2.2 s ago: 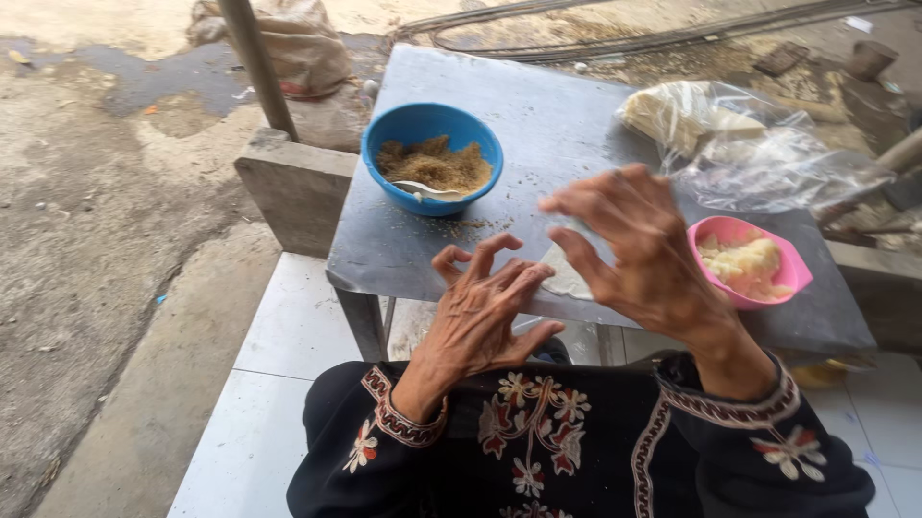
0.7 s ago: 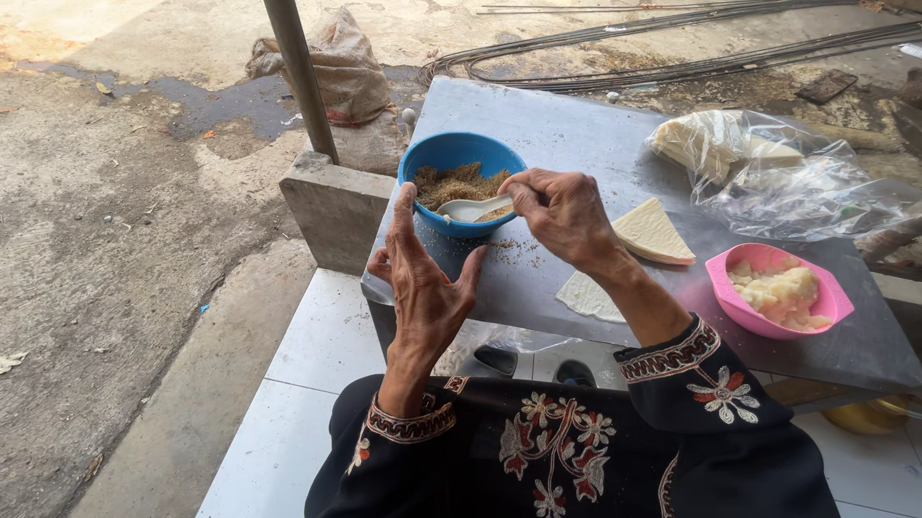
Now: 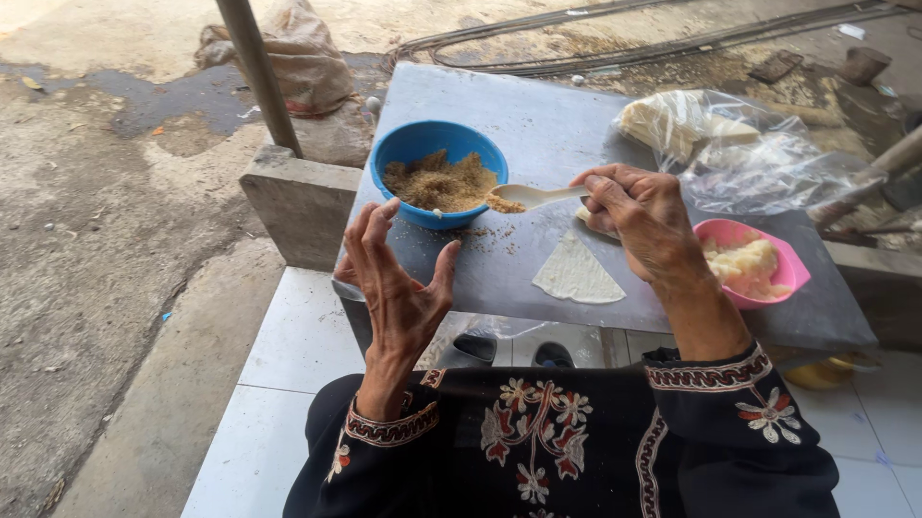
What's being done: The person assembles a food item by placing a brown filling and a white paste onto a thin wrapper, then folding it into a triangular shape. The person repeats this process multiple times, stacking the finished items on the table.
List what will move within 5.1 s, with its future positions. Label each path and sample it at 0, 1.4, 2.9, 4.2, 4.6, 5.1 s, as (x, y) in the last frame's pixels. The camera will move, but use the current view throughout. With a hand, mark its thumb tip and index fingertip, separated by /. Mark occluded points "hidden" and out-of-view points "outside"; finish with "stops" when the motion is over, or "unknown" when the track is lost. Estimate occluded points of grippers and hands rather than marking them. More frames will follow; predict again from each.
white plastic spoon: (536, 196) (615, 278) (448, 212) stops
left hand: (455, 251)/(389, 204) (545, 312)/(534, 295) (537, 297)/(530, 296) (545, 293)/(528, 265) (536, 295)/(539, 286) (550, 289)/(555, 278)
right hand: (592, 183)/(578, 186) (663, 282)/(659, 270) (615, 268)/(612, 251) (602, 304)/(610, 293) (598, 307)/(608, 286) (590, 313)/(601, 292)

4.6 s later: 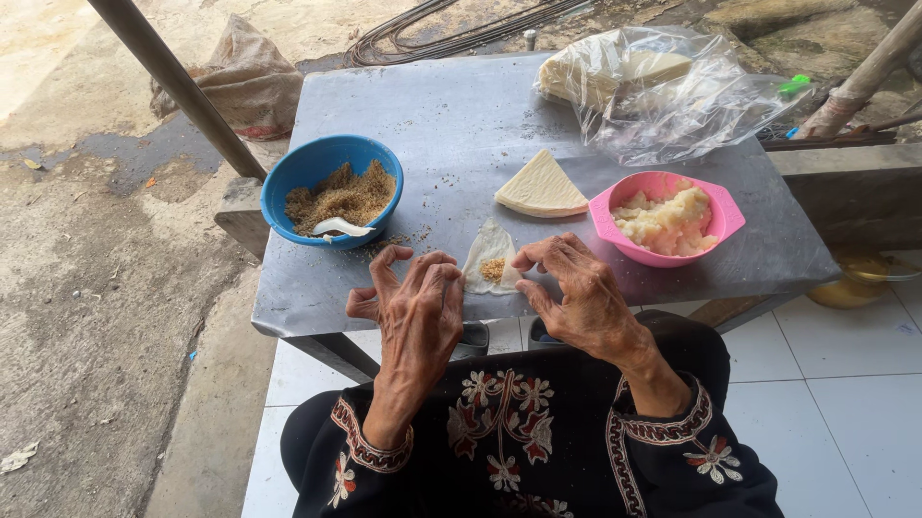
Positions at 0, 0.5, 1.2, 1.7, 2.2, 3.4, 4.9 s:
thin triangular pastry wrapper: (491, 263) (493, 259) (495, 258) (495, 253) (496, 250) (495, 258) (488, 239)
left hand: (456, 287)/(456, 277) (464, 279)/(466, 267) (485, 293)/(484, 264) (490, 295)/(494, 277) (477, 280)/(489, 265) (486, 255)/(486, 251) (478, 258)/(484, 250)
right hand: (519, 286)/(520, 263) (512, 294)/(515, 270) (512, 294)/(510, 268) (515, 291)/(494, 270) (509, 290)/(500, 264) (507, 255)/(505, 246) (499, 252)/(493, 242)

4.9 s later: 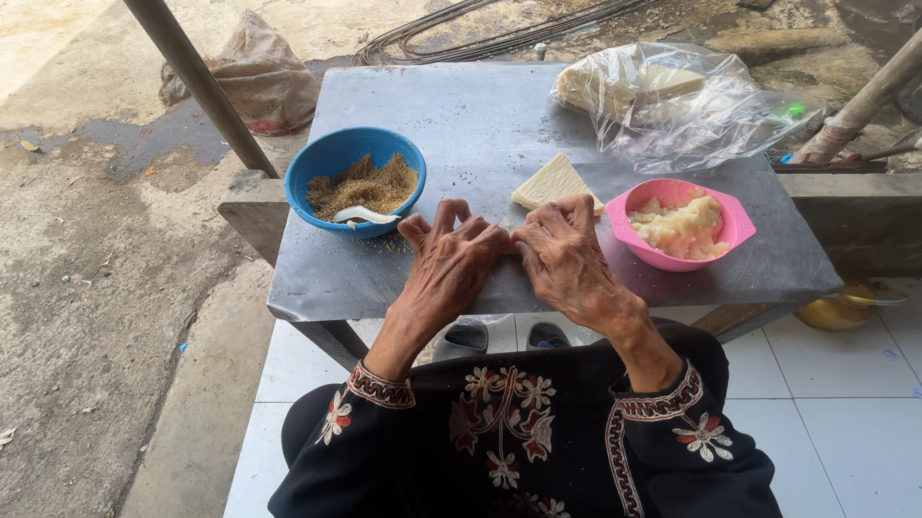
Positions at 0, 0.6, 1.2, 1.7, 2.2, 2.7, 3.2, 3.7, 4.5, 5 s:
thin triangular pastry wrapper: (509, 235) (505, 236) (510, 227) (499, 226) (495, 210) (491, 222) (487, 366) hidden hidden hidden
left hand: (497, 253)/(502, 246) (501, 257)/(501, 231) (485, 251)/(514, 234) (462, 249)/(488, 197) (459, 254)/(462, 207) (485, 356)/(475, 344) (500, 383)/(500, 349) (492, 307)/(481, 307) (552, 338)/(542, 338) (570, 386)/(576, 360)
right hand: (519, 248)/(514, 237) (523, 243)/(520, 236) (531, 250)/(519, 224) (529, 261)/(512, 218) (516, 228)/(498, 179) (504, 229)/(489, 219) (503, 379)/(494, 359) (557, 349)/(548, 338) (594, 222)/(605, 216) (557, 199)/(560, 200)

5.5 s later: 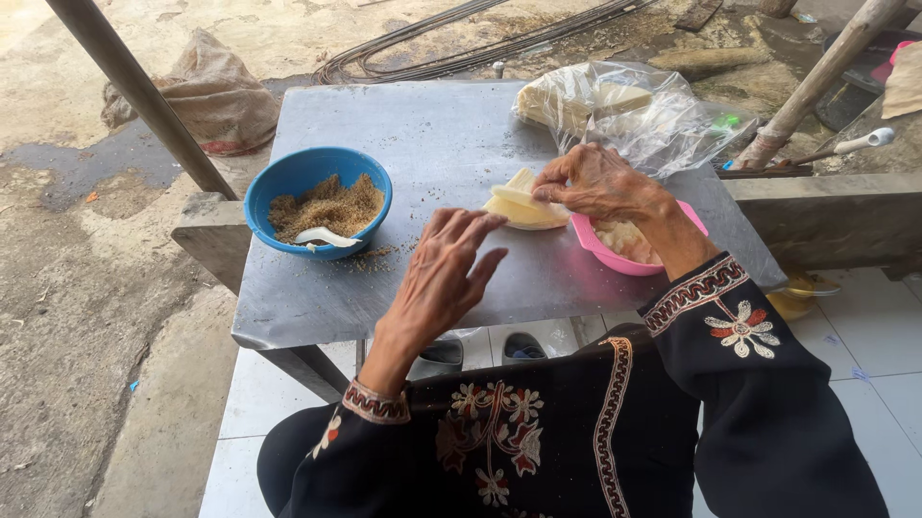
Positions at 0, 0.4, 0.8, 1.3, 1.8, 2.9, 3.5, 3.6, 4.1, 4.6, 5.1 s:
thin triangular pastry wrapper: hidden hidden hidden (530, 175) (568, 141) (502, 299) (493, 281) stops
left hand: (505, 252)/(503, 218) (490, 236)/(506, 202) (489, 239)/(505, 196) (497, 245)/(504, 222) (497, 236)/(506, 192) (474, 341)/(457, 315) (475, 331)/(455, 299) (476, 331)/(455, 295) (488, 336)/(465, 283) (513, 329)/(505, 296) (486, 336)/(483, 311)
right hand: (538, 194)/(536, 188) (532, 207)/(534, 201) (537, 207)/(535, 210) (547, 161)/(545, 167) (577, 120)/(566, 133) (499, 266)/(503, 253) (538, 294)/(525, 274) (558, 303)/(541, 279) (665, 281)/(656, 267) (656, 279)/(665, 261) (539, 282)/(514, 262)

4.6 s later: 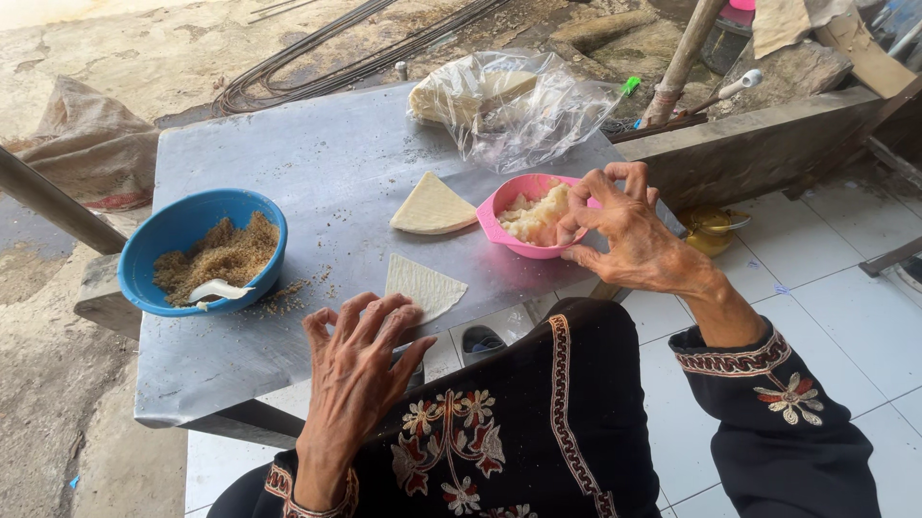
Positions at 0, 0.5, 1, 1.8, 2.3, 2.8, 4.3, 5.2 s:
white plastic spoon: (220, 289) (220, 289) (220, 289) (220, 289) (220, 289) (182, 279) (275, 224) (450, 267)
left hand: (430, 344)/(417, 313) (405, 358)/(396, 333) (398, 361)/(392, 336) (398, 362)/(392, 338) (313, 330)/(261, 318) (229, 320)/(86, 308) (224, 326)/(80, 317) (383, 348)/(367, 330)
right hand: (564, 263)/(568, 244) (448, 292)/(417, 278) (421, 278)/(390, 265) (432, 294)/(397, 278) (393, 315)/(358, 306) (175, 295)/(163, 278) (301, 192)/(295, 203) (482, 245)/(474, 244)

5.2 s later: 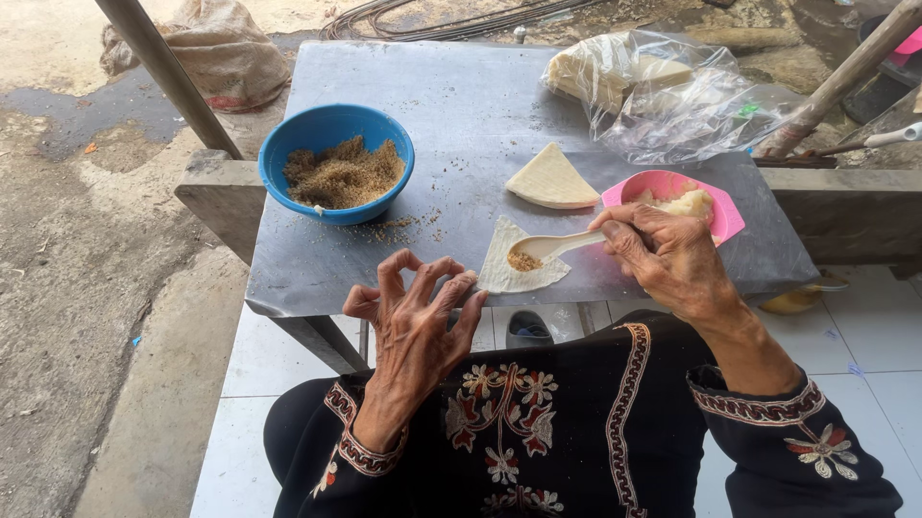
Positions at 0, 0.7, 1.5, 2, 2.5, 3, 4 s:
white plastic spoon: (558, 245) (548, 215) (343, 181) (368, 197) stops
left hand: (480, 304)/(471, 283) (476, 302)/(477, 286) (477, 292)/(478, 283) (483, 301)/(484, 287) (473, 286)/(478, 279) (469, 284)/(481, 267) (483, 298)/(497, 274)
right hand: (605, 230)/(594, 227) (601, 215)/(592, 207) (367, 180)/(343, 163) (538, 269)/(530, 247) (552, 286)/(554, 268) (552, 284)/(558, 272) (561, 281)/(571, 266)

